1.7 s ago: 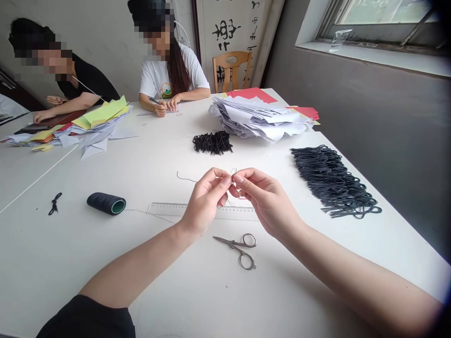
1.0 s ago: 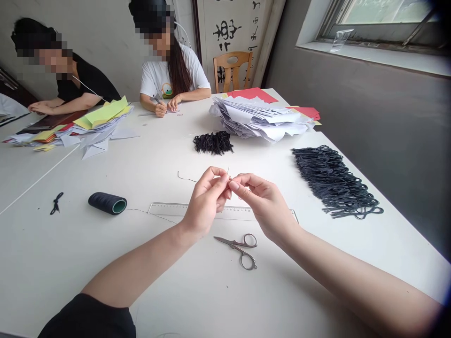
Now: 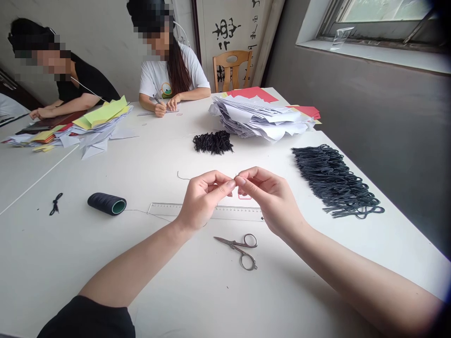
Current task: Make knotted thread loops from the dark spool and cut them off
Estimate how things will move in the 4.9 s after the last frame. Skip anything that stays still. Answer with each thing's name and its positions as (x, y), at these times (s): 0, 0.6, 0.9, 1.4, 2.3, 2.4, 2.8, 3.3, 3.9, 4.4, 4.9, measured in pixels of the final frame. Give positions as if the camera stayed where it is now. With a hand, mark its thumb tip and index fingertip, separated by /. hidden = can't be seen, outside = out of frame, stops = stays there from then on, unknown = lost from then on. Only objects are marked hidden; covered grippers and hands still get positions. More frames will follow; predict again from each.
length of dark thread: (235, 180) (233, 181) (234, 182) (234, 183) (247, 230) (247, 230) (245, 224) (245, 225) (246, 228) (240, 193) (235, 185)
left hand: (237, 180)/(234, 191) (233, 181)/(230, 193) (234, 183)/(231, 193) (234, 183)/(234, 190) (244, 227)/(238, 234) (245, 228)/(239, 234) (242, 224)/(237, 228) (244, 226)/(237, 229) (246, 228)/(238, 233) (240, 194)/(233, 203) (237, 182)/(230, 194)
right hand: (236, 179)/(237, 184) (238, 176)/(232, 178) (236, 180)/(231, 183) (237, 181)/(231, 184) (255, 228)/(252, 240) (255, 231)/(251, 239) (251, 226)/(251, 233) (249, 227)/(251, 234) (251, 228)/(252, 237) (250, 188)/(238, 195) (237, 185)/(234, 181)

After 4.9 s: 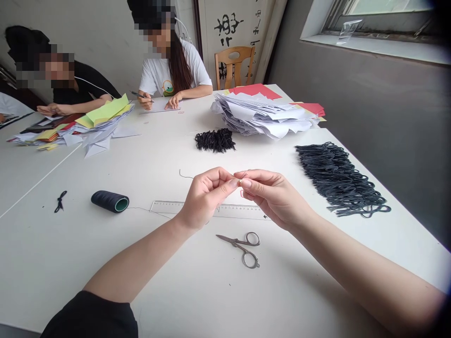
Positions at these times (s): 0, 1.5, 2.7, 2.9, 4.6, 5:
length of dark thread: (239, 182) (282, 158) (258, 165) (274, 154) (263, 174) (266, 171)
left hand: (241, 179)/(233, 192) (239, 181)/(228, 188) (232, 179)/(229, 184) (237, 181)/(232, 187) (241, 203)/(238, 207) (237, 202)/(233, 206)
right hand: (241, 182)/(237, 179) (399, 91)/(394, 106) (264, 163)/(270, 168) (285, 149)/(290, 154) unknown

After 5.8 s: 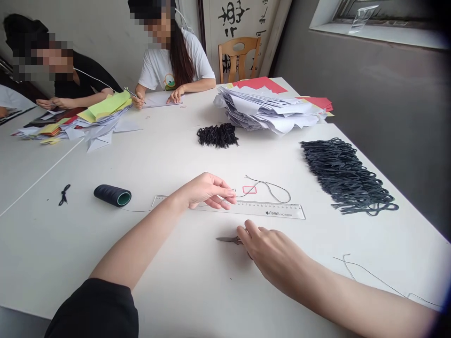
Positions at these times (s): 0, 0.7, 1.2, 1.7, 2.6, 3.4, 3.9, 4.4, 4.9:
small metal scissors: (236, 240) (235, 226) (236, 224) (229, 247) (232, 252) stops
length of dark thread: (266, 187) (266, 186) (267, 186) (267, 186) (268, 186) (268, 186) (258, 191) (250, 198) (248, 208)
left hand: (239, 193)/(234, 198) (238, 191)/(234, 197) (238, 192)/(235, 198) (238, 190)/(235, 196) (245, 207)/(241, 213) (250, 192)/(245, 203) (256, 199)/(252, 202) (231, 165)/(229, 172) (247, 175)/(246, 184)
right hand: (263, 247)/(253, 248) (227, 236)/(247, 244) (228, 233)/(246, 244) (251, 247)/(244, 253) (248, 216)/(242, 220) (232, 213)/(231, 221) (259, 181)/(260, 189) (250, 207)/(251, 209) (249, 200)/(247, 200)

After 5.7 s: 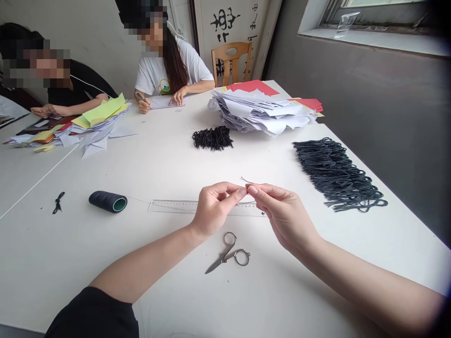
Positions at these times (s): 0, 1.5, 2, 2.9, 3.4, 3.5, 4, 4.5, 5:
left hand: (247, 189)/(247, 198) (245, 188)/(248, 198) (249, 192)/(252, 202) (246, 189)/(251, 192) (252, 192)/(255, 206) (251, 193)/(255, 206) (249, 192)/(252, 197) stops
right hand: (249, 188)/(247, 189) (249, 190)/(239, 186) (250, 188)/(245, 194) (250, 188)/(238, 186) (247, 189)/(236, 190) (246, 190)/(236, 190) (250, 188)/(239, 191) (250, 187)/(243, 194) (252, 186)/(244, 192)

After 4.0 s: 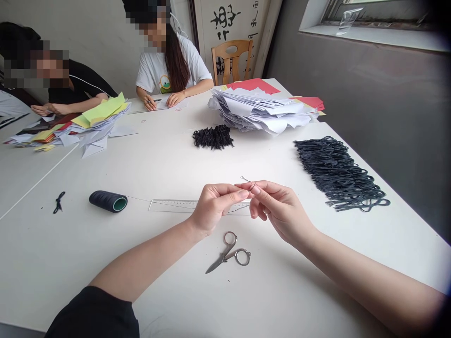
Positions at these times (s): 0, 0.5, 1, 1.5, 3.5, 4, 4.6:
length of dark thread: (250, 190) (252, 191) (252, 190) (249, 191) (309, 167) (311, 171) (265, 215)
left hand: (250, 192)/(253, 197) (251, 193)/(255, 196) (252, 192)/(255, 196) (253, 193)/(253, 204) (248, 192)/(246, 200) (251, 194)/(245, 203) (245, 206)/(261, 176)

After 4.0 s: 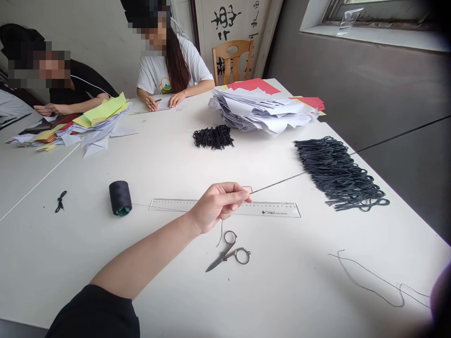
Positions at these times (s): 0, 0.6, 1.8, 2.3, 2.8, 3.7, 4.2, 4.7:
small metal scissors: (228, 253) (228, 253) (228, 253) (228, 253) (228, 253) (224, 250) (227, 248) (227, 237)
length of dark thread: (310, 170) (264, 213) (295, 159) (295, 164) (281, 193) (261, 199) stops
left hand: (251, 193)/(245, 202) (245, 205)/(261, 175) (227, 186)/(226, 193) (227, 191)/(226, 196) (225, 189)/(223, 192) (228, 182)/(227, 187) stops

